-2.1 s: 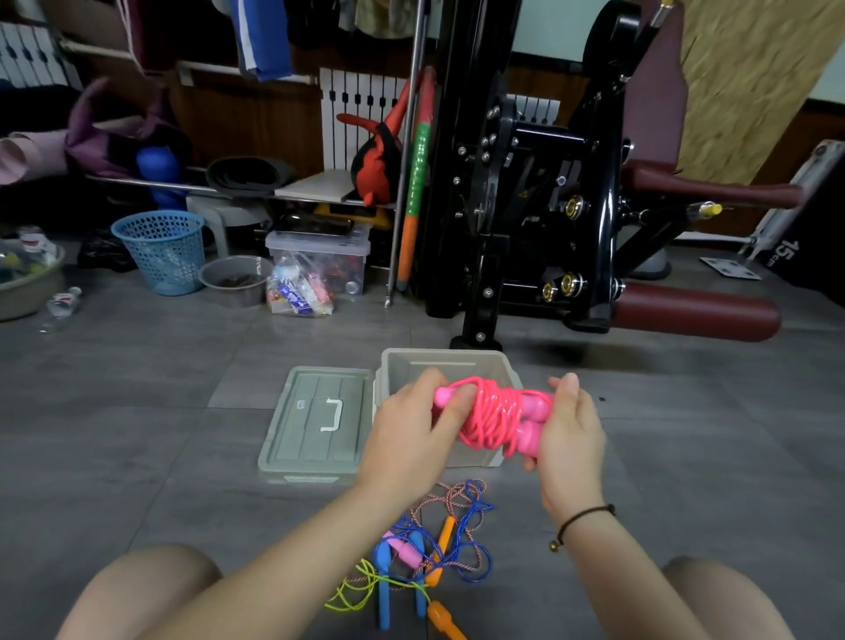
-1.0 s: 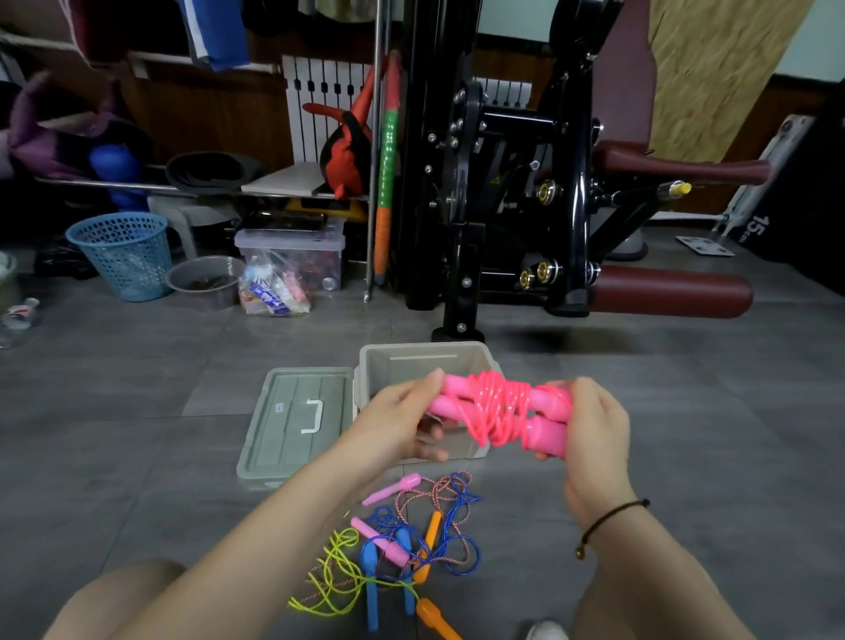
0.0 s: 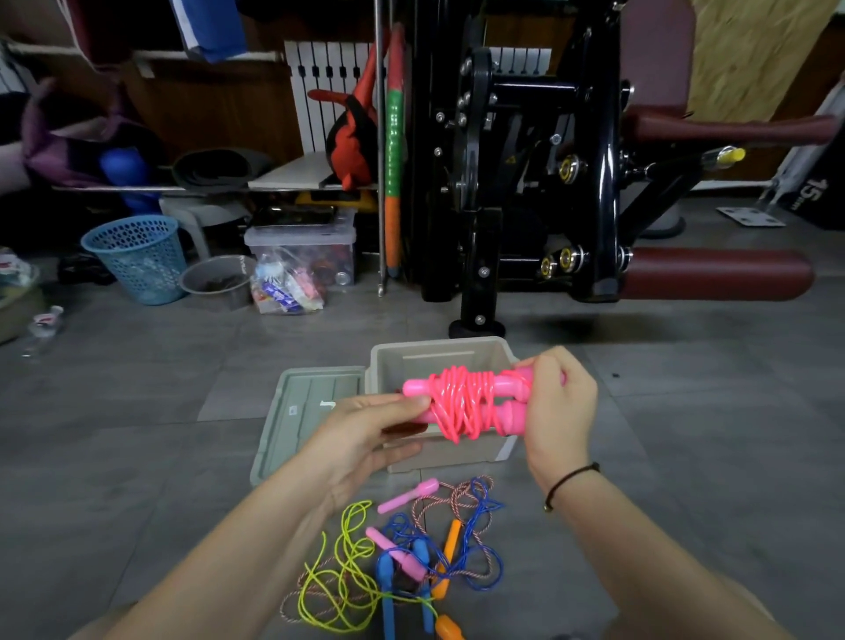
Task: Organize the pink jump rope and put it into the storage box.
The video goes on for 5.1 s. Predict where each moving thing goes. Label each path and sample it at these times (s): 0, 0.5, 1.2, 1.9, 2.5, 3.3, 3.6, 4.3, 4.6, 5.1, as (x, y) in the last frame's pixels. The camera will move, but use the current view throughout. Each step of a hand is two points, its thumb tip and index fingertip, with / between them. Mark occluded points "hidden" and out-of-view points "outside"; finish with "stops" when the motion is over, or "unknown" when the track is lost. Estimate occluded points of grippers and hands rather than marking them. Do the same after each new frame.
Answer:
bright pink jump rope: (469, 402) (425, 395) (408, 376) (415, 372) (377, 362) (476, 407) (438, 372) (468, 390) (466, 395) (454, 407)
left hand: (430, 406)/(440, 412) (393, 358)/(387, 365) (410, 323)/(383, 320) (406, 312)/(397, 324) (346, 316)/(351, 311) (460, 457)/(466, 422) (440, 416)/(437, 390) (408, 386)/(399, 372) (411, 394)/(393, 377) (418, 395)/(404, 376)
right hand: (535, 369)/(527, 386) (480, 405)/(456, 401) (432, 391)/(405, 377) (444, 384)/(423, 384) (432, 376)/(409, 359) (538, 354)/(505, 348) (453, 381)/(423, 400) (460, 398)/(466, 398) (462, 396)/(465, 402) (457, 415)/(454, 414)

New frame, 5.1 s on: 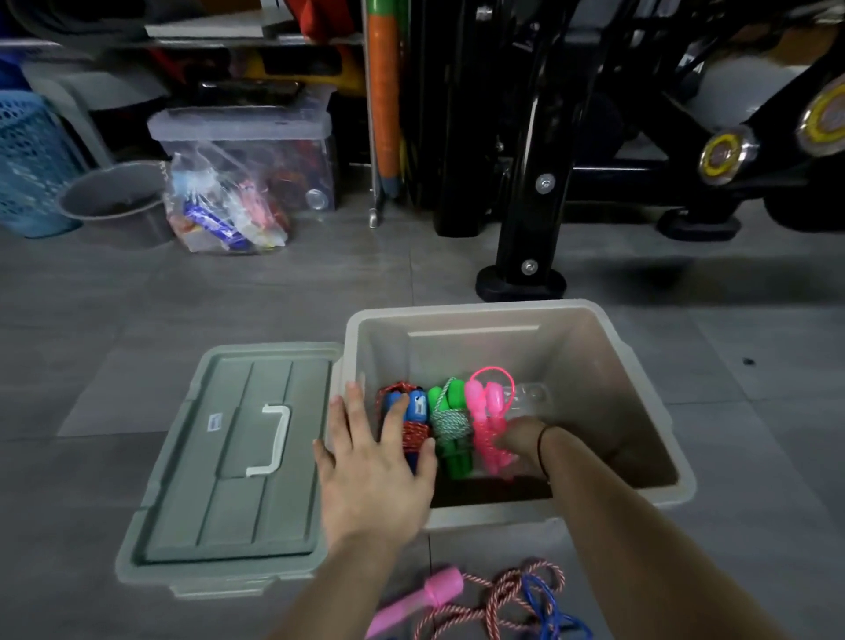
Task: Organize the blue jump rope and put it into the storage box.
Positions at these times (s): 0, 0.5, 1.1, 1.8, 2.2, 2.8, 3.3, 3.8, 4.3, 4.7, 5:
bright pink jump rope: (490, 422) (486, 412) (497, 450) stops
blue jump rope: (548, 610) (548, 610) (548, 610) (548, 610) outside outside outside outside (313, 509) outside outside
striped jump rope with light pink handles: (462, 600) (462, 600) (462, 600) (462, 600) outside hidden hidden hidden hidden hidden hidden
left hand: (428, 438)/(399, 390) (435, 435)/(402, 380) outside outside outside unknown
right hand: (497, 445)/(493, 446) (482, 458)/(469, 444) outside outside outside unknown

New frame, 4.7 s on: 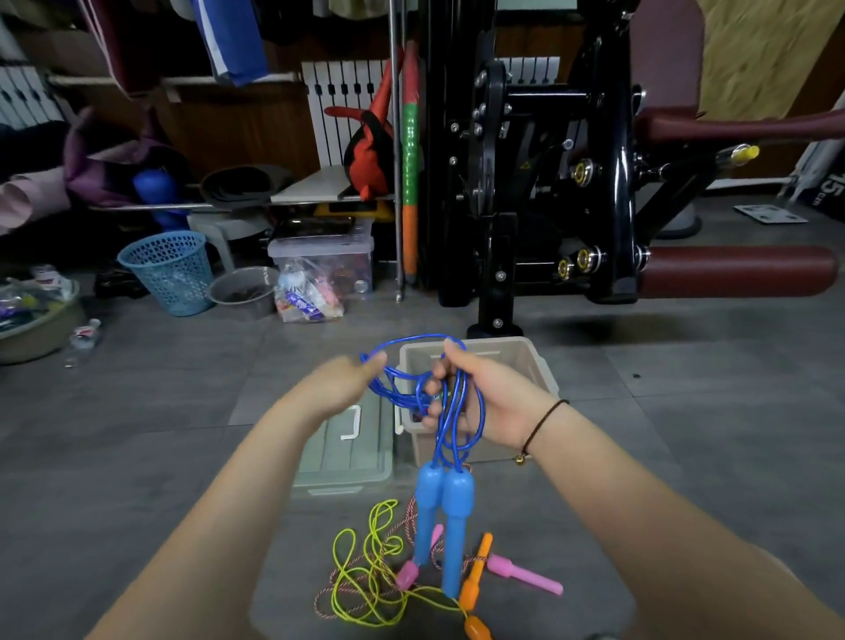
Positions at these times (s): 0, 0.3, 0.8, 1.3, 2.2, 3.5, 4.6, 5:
blue jump rope: (444, 442) (476, 414) (454, 402) (381, 396) (419, 428) (411, 359) (433, 360) (388, 358)
left hand: (388, 350)/(385, 378) (468, 433)/(481, 449) (478, 454)/(447, 400) (390, 403)/(386, 416) (445, 438)/(451, 445) (397, 379)/(418, 391) (412, 386)/(411, 401) (376, 375)/(370, 399)
right hand: (441, 342)/(438, 378) (502, 315)/(479, 333) (508, 326)/(487, 330) (481, 346)/(475, 380) (422, 330)/(443, 373) (468, 316)/(438, 326) (450, 377)/(460, 405) (432, 407)/(429, 423)

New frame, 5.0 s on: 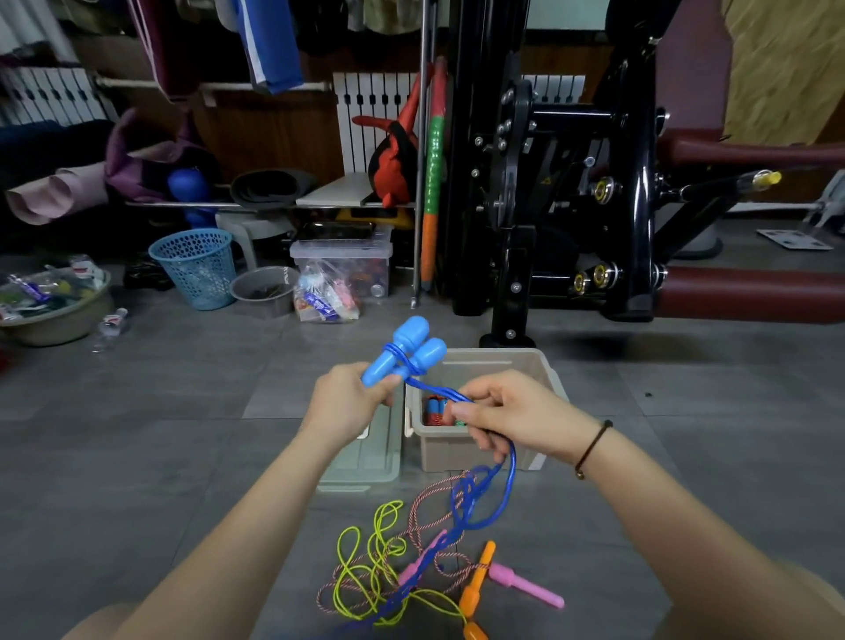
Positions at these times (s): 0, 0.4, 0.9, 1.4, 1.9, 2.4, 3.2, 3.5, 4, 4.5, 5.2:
blue jump rope: (407, 359) (476, 471) (453, 372) (471, 379) (465, 372) (384, 335) (475, 370) (397, 331) (464, 442) (443, 338) (437, 399)
left hand: (394, 374)/(387, 397) (454, 472)/(437, 459) (433, 387)/(406, 391) (413, 359)/(416, 390) (412, 347)/(402, 382) (338, 313)/(328, 342) (408, 346)/(416, 372) (341, 314)/(346, 345) (438, 407)/(425, 393) (371, 316)/(377, 354) (414, 365)/(402, 371)
right hand: (448, 406)/(444, 422) (460, 407)/(472, 421) (502, 338)/(455, 380) (506, 341)/(488, 360) (537, 328)/(485, 354) (408, 479)/(400, 488) (501, 345)/(509, 371) (444, 457)/(437, 492) (480, 374)/(504, 414) (492, 386)/(496, 418) (510, 482)/(509, 516)

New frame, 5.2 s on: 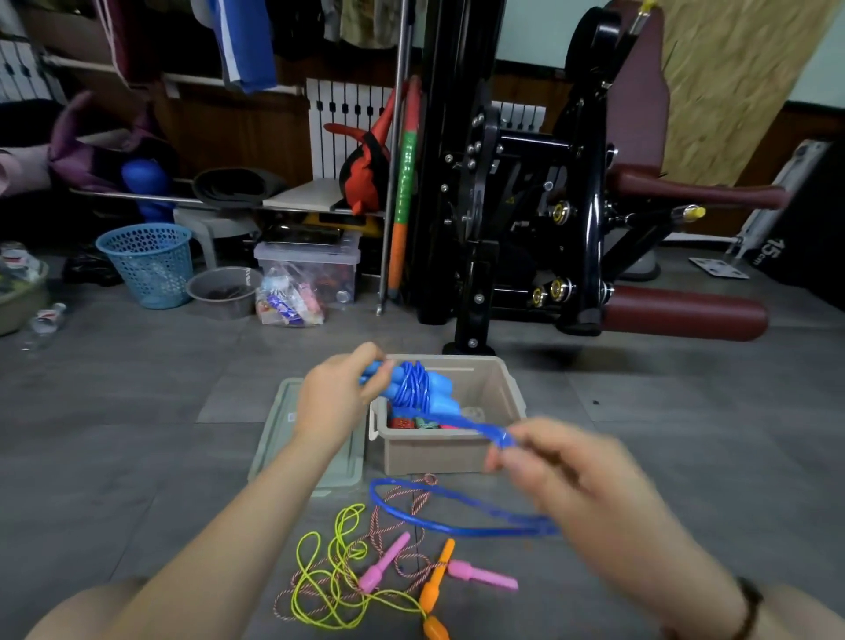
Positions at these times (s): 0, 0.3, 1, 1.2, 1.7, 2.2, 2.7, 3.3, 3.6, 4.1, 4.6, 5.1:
blue jump rope: (415, 389) (448, 436) (399, 339) (389, 339) (456, 422) (448, 360) (385, 373) (496, 442) (431, 321) (433, 379) (452, 439) (426, 436)
left hand: (391, 361)/(378, 368) (423, 404)/(412, 396) (338, 313)/(337, 349) (334, 316)/(340, 343) (426, 381)/(409, 381) (380, 323)/(378, 360) (348, 329)/(339, 349) (454, 377)/(443, 407) (373, 337)/(384, 342) (415, 342)/(404, 359) (429, 360)/(442, 360) (447, 369)/(453, 348)
right hand: (484, 454)/(483, 482) (517, 298)/(508, 313) (441, 422)/(434, 447) (420, 454)/(409, 470) (457, 354)/(475, 358) (432, 361)/(452, 377) (387, 445)/(390, 473) (489, 353)/(493, 369) (458, 383)/(454, 404) (441, 396)/(448, 398) (445, 383)/(438, 378) (449, 364)/(443, 350)

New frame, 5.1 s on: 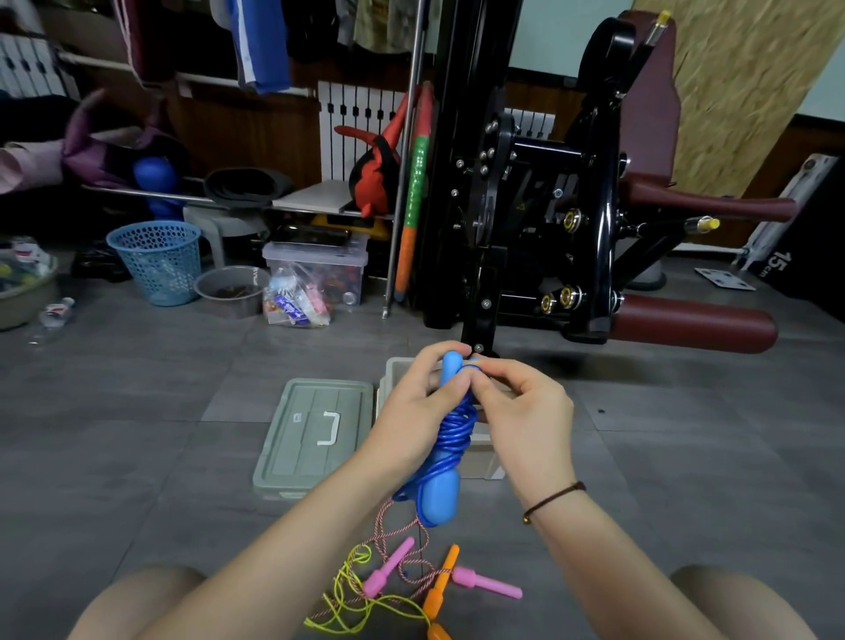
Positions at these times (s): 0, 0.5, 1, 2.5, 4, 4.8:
blue jump rope: (446, 442) (449, 423) (456, 429) (479, 439) (456, 339) (503, 404)
left hand: (468, 376)/(474, 355) (458, 352)/(462, 339) (435, 359)/(447, 356) (448, 431)/(451, 424) (406, 349)/(422, 359) (421, 407)/(424, 403)
right hand: (469, 371)/(464, 356) (465, 346)/(471, 349) (456, 362)/(486, 323) (505, 386)/(492, 432) (455, 370)/(440, 378) (502, 422)/(500, 420)

